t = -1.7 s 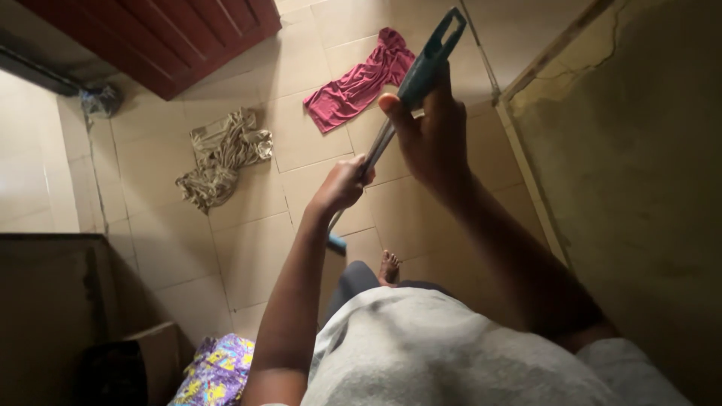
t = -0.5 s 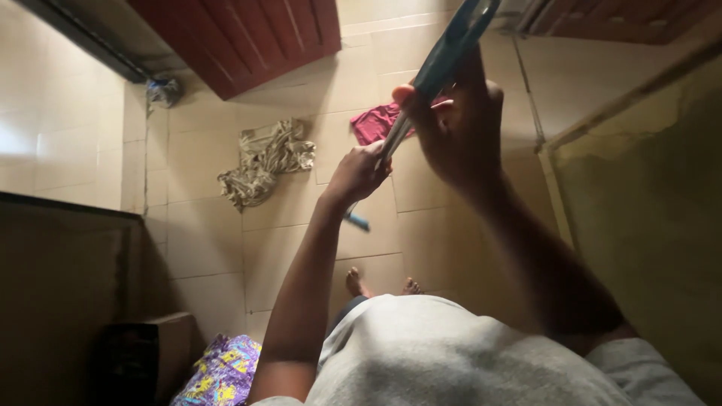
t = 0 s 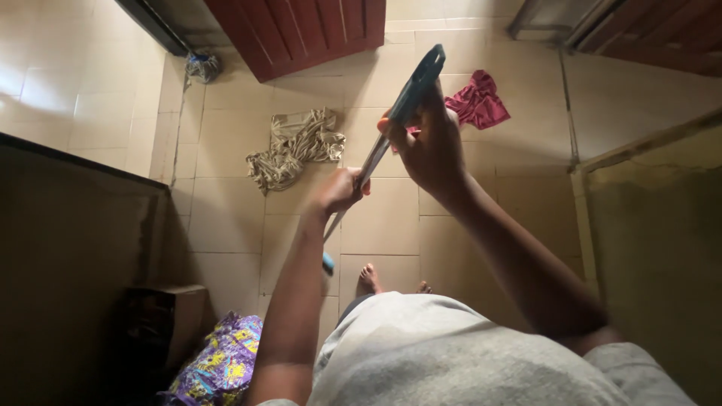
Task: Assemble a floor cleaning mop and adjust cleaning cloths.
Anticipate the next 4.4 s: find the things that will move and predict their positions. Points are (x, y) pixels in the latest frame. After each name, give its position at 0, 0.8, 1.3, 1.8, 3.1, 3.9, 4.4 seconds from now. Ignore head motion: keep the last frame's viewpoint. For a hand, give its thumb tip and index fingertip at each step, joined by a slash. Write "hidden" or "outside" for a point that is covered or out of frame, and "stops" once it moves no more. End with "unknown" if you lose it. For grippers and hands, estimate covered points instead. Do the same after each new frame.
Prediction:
broom with metal pole and teal grip: (372, 161) (348, 144) (307, 146) (316, 113) (366, 32) (323, 19) (316, 15)
left hand: (361, 191)/(365, 193) (362, 161)/(360, 161) (300, 171)/(309, 163) (323, 128)/(327, 132) (356, 42)/(360, 38) (310, 29)/(306, 19) (296, 30)/(294, 23)
right hand: (386, 120)/(406, 79) (316, 128)/(333, 97) (306, 100)/(328, 60) (298, 68)/(322, 43) (357, 74)/(358, 57) (316, 47)/(317, 48) (304, 44)/(307, 44)

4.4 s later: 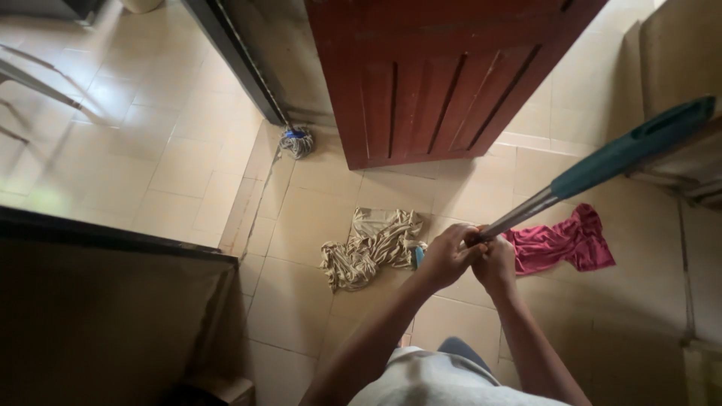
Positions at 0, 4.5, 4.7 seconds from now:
broom with metal pole and teal grip: (502, 226) hidden (643, 236)
beige cloth: (372, 246) (414, 239) (444, 227)
left hand: (484, 250)/(478, 233) (408, 230)/(410, 230) (433, 203)/(434, 204)

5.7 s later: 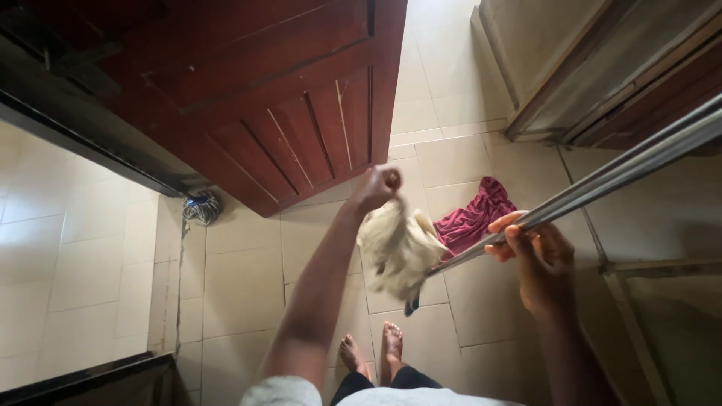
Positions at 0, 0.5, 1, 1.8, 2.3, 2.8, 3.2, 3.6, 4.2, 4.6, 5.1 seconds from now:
broom with metal pole and teal grip: (536, 219) (517, 202) (464, 197) (342, 224) (246, 247) (183, 262) (151, 240) (99, 195) (99, 168) (70, 172) (56, 188)
beige cloth: (399, 250) (383, 232) (368, 234) (308, 278) (269, 286) (223, 304) (209, 301) (212, 274) stops
left hand: (394, 194)/(399, 189) (387, 185)/(394, 178) (335, 215)/(333, 206) (245, 271)/(239, 267) (160, 311)/(153, 308) (99, 330)/(96, 327) (72, 321)/(73, 316) (85, 285)/(88, 282) (106, 231)/(98, 210) (42, 210)/(21, 183) (9, 217)/outside
right hand: (510, 226)/(504, 222) (489, 214)/(480, 214) (444, 214)/(439, 214) (327, 249)/(328, 249) (224, 267)/(236, 268) (159, 279)/(172, 278) (131, 261)/(142, 260) (88, 228)/(99, 227) (82, 206)/(90, 206) (92, 204)/(92, 203) (107, 218)/(111, 220)

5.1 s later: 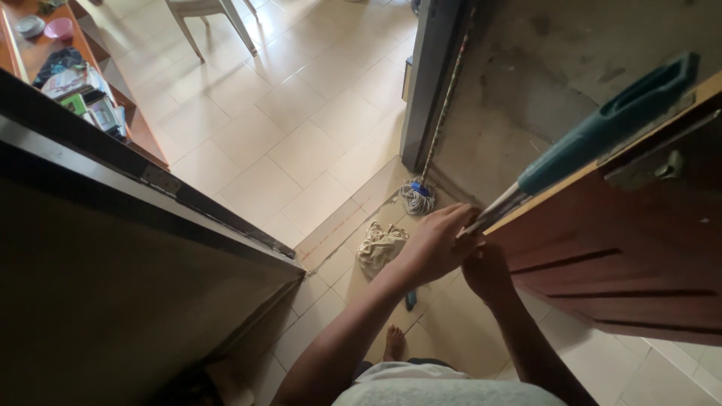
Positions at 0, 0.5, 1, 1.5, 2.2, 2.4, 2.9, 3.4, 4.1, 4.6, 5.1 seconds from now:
broom with metal pole and teal grip: (491, 214) (459, 214) (455, 239) (465, 307) (480, 400) (490, 400) outside outside outside outside outside
left hand: (479, 238)/(475, 223) (455, 241)/(446, 229) (448, 259)/(438, 247) (447, 311)/(456, 284) (440, 371)/(442, 361) (441, 373)/(444, 367) outside outside outside outside outside
right hand: (465, 243)/(460, 241) (482, 226)/(482, 214) (478, 246)/(502, 193) (503, 301)/(513, 291) outside outside outside outside outside outside outside

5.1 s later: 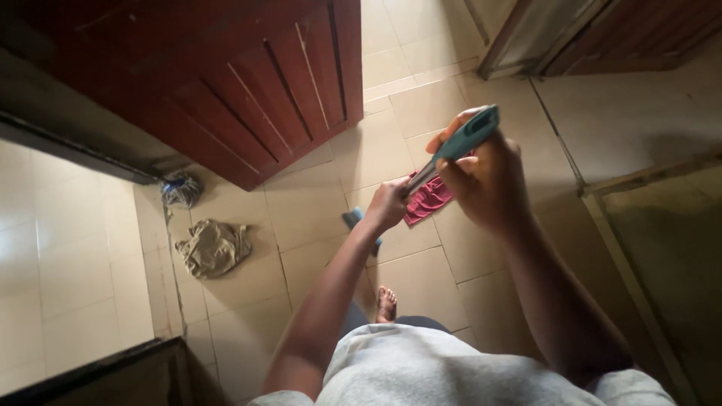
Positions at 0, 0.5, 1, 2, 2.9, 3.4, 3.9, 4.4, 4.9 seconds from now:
broom with metal pole and teal grip: (417, 180) (409, 143) (355, 113) (396, 105) (499, 198) (525, 211) (556, 222) (628, 286) (620, 262)
dark pink cloth: (431, 197) (431, 197) (431, 197) (431, 197) (431, 197) (431, 197) (470, 163) (450, 164) (450, 164)
left hand: (408, 195)/(414, 187) (405, 163)/(409, 157) (344, 144)/(348, 147) (403, 133)/(414, 120) (465, 240)/(469, 229) (494, 226)/(498, 213) (517, 222)/(520, 211) (568, 294)/(564, 281) (564, 269)/(565, 258)
right hand: (442, 155)/(450, 130) (422, 112)/(430, 79) (370, 70)/(380, 31) (397, 68)/(412, 35) (544, 150)/(587, 108) (577, 210)/(618, 188) (619, 253)/(677, 247) outside outside

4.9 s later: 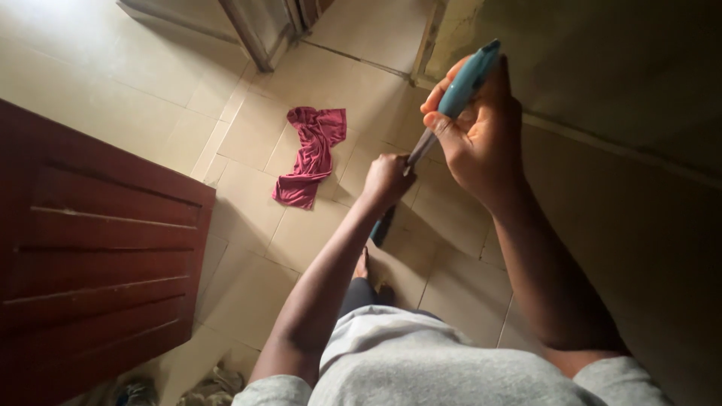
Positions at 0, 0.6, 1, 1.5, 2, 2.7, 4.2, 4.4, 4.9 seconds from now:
broom with metal pole and teal grip: (417, 152) (408, 91) (414, 93) (400, 80) (392, 48) outside outside outside outside
left hand: (414, 175)/(409, 167) (405, 129)/(398, 117) (419, 138)/(416, 131) (400, 119)/(400, 113) (378, 85)/(385, 76) (458, 46)/(463, 40) (425, 0)/outside outside outside
right hand: (434, 115)/(450, 85) (428, 30)/outside (406, 15)/outside (403, 13)/outside outside outside outside outside outside

